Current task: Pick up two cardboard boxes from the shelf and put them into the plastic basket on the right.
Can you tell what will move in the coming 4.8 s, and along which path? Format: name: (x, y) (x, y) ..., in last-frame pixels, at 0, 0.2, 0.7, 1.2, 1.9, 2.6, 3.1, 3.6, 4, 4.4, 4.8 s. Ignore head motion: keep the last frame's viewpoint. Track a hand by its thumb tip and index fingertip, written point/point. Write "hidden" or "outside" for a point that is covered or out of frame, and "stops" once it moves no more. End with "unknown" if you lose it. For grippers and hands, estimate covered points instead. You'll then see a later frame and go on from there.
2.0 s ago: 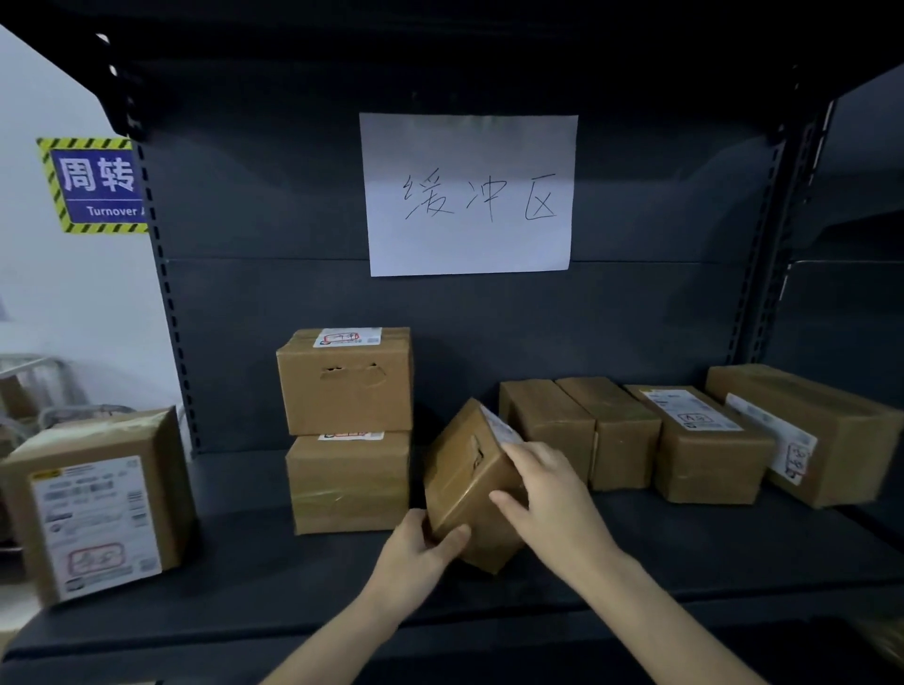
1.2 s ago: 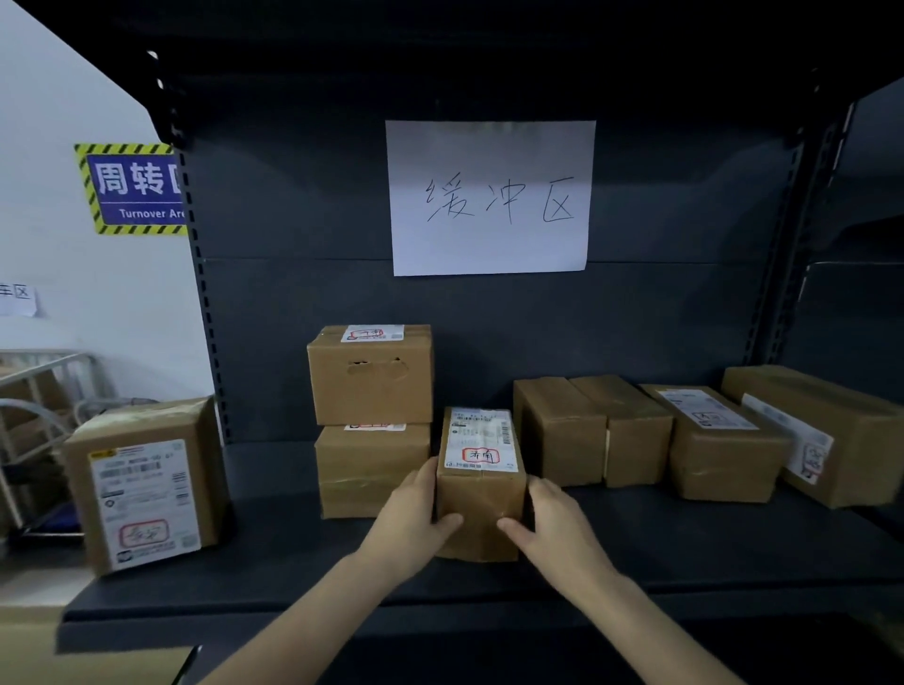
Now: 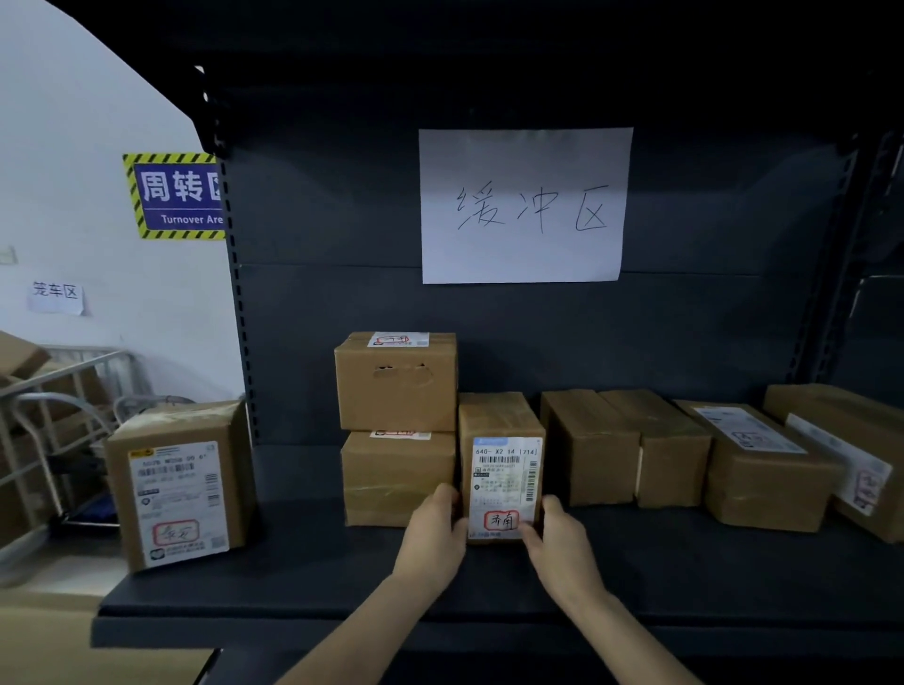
smaller cardboard box with yellow-logo label: (182, 483) (182, 483) (182, 483) (183, 482) (320, 459) (677, 474) (716, 457) (725, 453) (719, 465) (680, 498) (672, 500)
left hand: (462, 513)/(462, 501) (454, 500)/(454, 499) (327, 532)/(307, 524) (157, 544)/(149, 502) (282, 539)/(274, 462) (682, 522)/(615, 472) (709, 504)/(646, 456) (733, 502)/(649, 453) (696, 508)/(647, 466) (664, 552)/(613, 488) (680, 575)/(590, 511)
right hand: (520, 518)/(525, 506) (513, 510)/(518, 496) (454, 509)/(467, 476) (238, 518)/(274, 472) (351, 490)/(347, 478) (800, 495)/(786, 474) (839, 464)/(836, 455) (802, 447)/(789, 455) (820, 464)/(807, 481) (813, 465)/(795, 479) (825, 469)/(804, 474)

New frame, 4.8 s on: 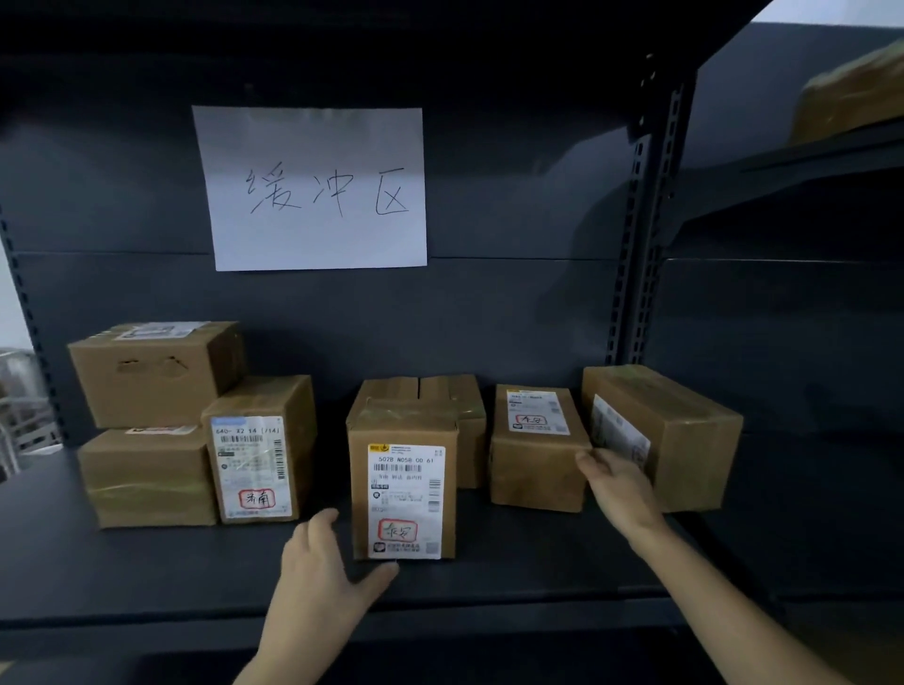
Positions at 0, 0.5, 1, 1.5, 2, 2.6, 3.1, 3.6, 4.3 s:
smaller cardboard box with yellow-logo label: (404, 483) (404, 483) (404, 483) (404, 483) (404, 483) (396, 477) (398, 479) (427, 469) (325, 502)
larger cardboard box with yellow-logo label: (538, 446) (538, 446) (550, 454) (562, 486) (563, 460) (560, 464) (541, 457) (537, 455) (457, 467)
left hand: (401, 560)/(337, 500) (523, 506)/(507, 427) (541, 500)/(494, 431) (531, 476)/(525, 459) (526, 539)/(509, 470) (461, 663)/(462, 604) (379, 541)/(326, 479) (416, 534)/(396, 477) (311, 588)/(297, 533)
right hand: (581, 447)/(573, 453) (578, 478)/(590, 453) (571, 495)/(578, 475) (595, 486)/(585, 464) (593, 551)/(612, 496) (578, 551)/(594, 488) (546, 544)/(577, 468) (543, 541)/(567, 466) (479, 546)/(492, 463)

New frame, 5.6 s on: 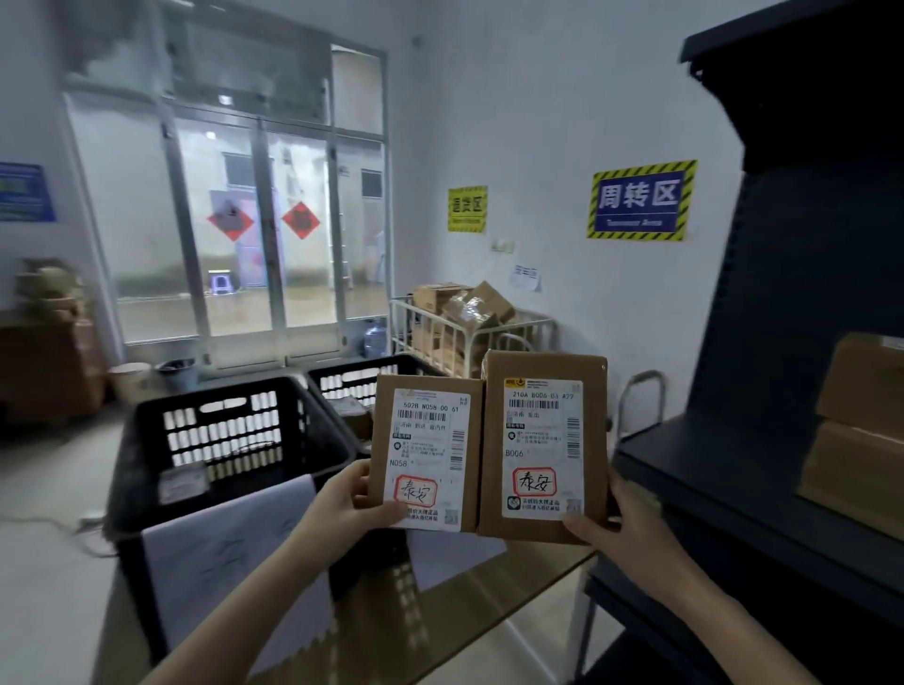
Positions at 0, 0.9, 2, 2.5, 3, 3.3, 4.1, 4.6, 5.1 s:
smaller cardboard box with yellow-logo label: (427, 453) (377, 360) (377, 423) (370, 433) (366, 432) (369, 427) stops
larger cardboard box with yellow-logo label: (544, 446) (451, 343) (420, 412) (411, 422) stops
left hand: (407, 511)/(402, 473) (381, 392)/(369, 374) (379, 437)/(363, 431) (369, 441)/(348, 437) (364, 440)/(334, 434) (382, 447)/(355, 417) (377, 442)/(361, 416) (398, 429)/(370, 393) (429, 422)/(413, 391)
right hand: (564, 517)/(568, 463) (471, 369)/(469, 342) (434, 413)/(433, 411) (424, 423)/(427, 421) (420, 423)/(420, 424) (422, 423)/(414, 400) (425, 425)/(414, 408) (437, 421)/(428, 392) (473, 418)/(470, 389)

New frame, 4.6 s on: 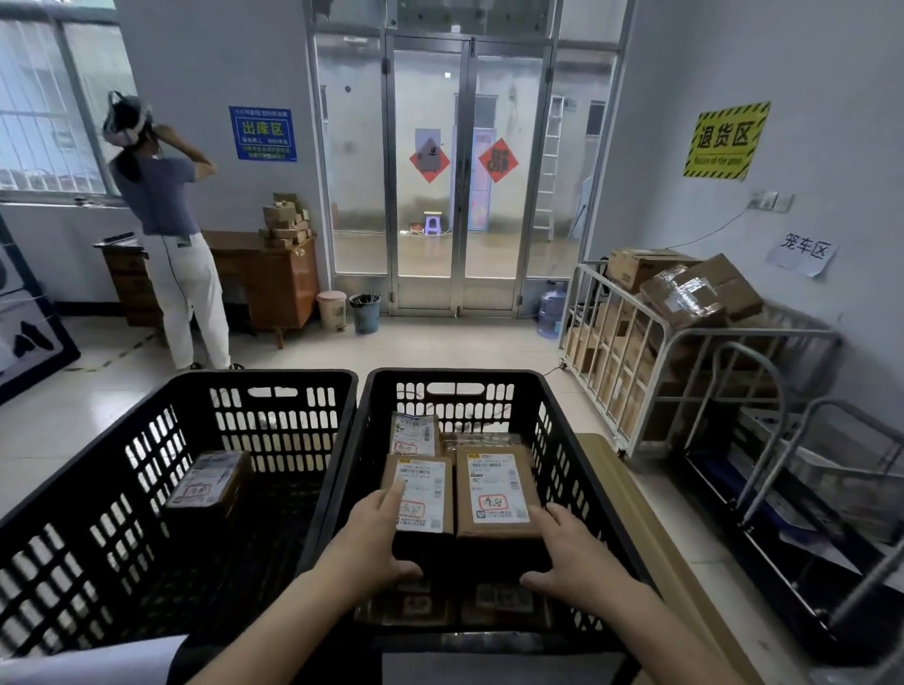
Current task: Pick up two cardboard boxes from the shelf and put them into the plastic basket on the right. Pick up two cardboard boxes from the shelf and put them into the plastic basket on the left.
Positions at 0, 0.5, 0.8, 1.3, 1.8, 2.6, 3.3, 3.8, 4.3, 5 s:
left hand: (428, 561)/(408, 465) (451, 633)/(454, 522) outside/(549, 636) unknown
right hand: (514, 566)/(521, 489) (563, 681)/(589, 572) outside unknown

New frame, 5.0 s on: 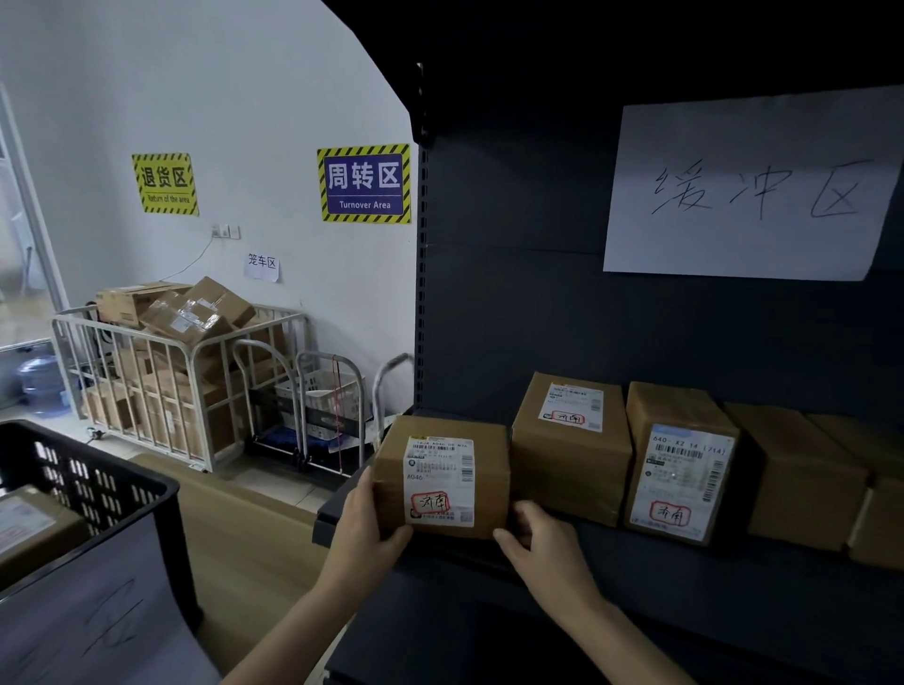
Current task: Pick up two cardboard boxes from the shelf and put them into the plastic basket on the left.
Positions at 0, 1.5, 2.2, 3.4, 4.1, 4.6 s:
narrow cardboard box with blue-striped label: (679, 463) (758, 507) (591, 508) (532, 490) (531, 493) (469, 545)
wide cardboard box with a torn side: (442, 477) (440, 477) (440, 477) (426, 465) (409, 474) (296, 554)
left hand: (410, 527)/(383, 465) (731, 553)/(717, 483) (564, 524)/(545, 462) (405, 506)/(384, 446) (370, 526)/(348, 469) (242, 643)/(215, 566)
right hand: (492, 523)/(497, 501) (772, 552)/(774, 525) (604, 545)/(617, 513) (534, 554)/(560, 478) (530, 572)/(546, 489) (483, 636)/(481, 544)

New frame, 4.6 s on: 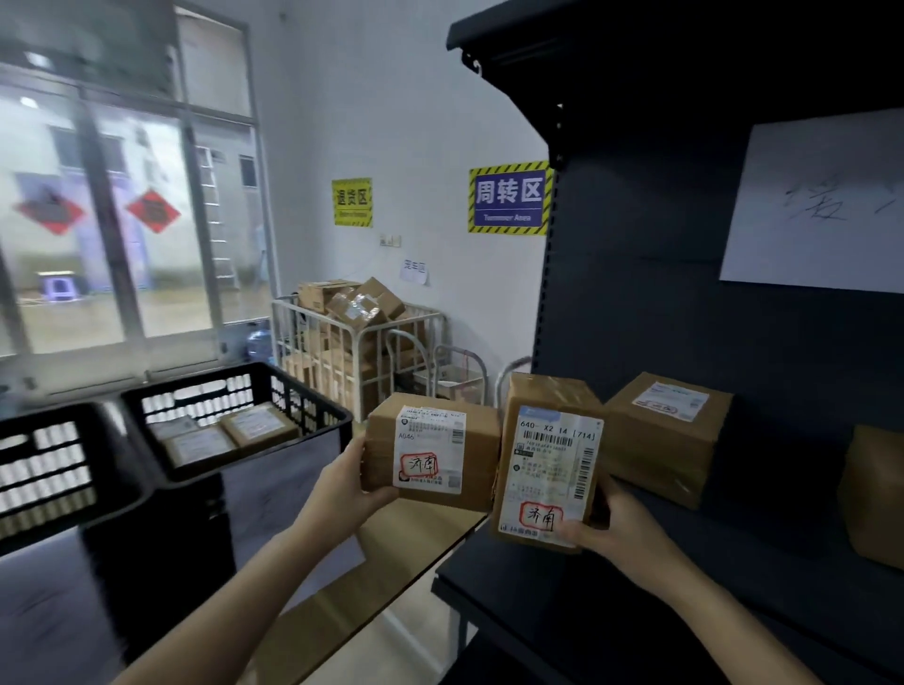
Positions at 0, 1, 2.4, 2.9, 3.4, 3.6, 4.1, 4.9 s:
narrow cardboard box with blue-striped label: (548, 462) (195, 423) (21, 432) (42, 478) (51, 510) (54, 518) (39, 519) outside
wide cardboard box with a torn side: (432, 451) (41, 454) outside outside outside outside outside outside
left hand: (398, 488)/(387, 441) outside outside outside outside outside outside outside
right hand: (550, 524)/(557, 465) (210, 472)/(214, 428) (36, 436)/(41, 440) (69, 476)/(70, 483) (87, 509)/(86, 519) (90, 516)/(88, 531) (74, 525)/(72, 534) (1, 536)/outside

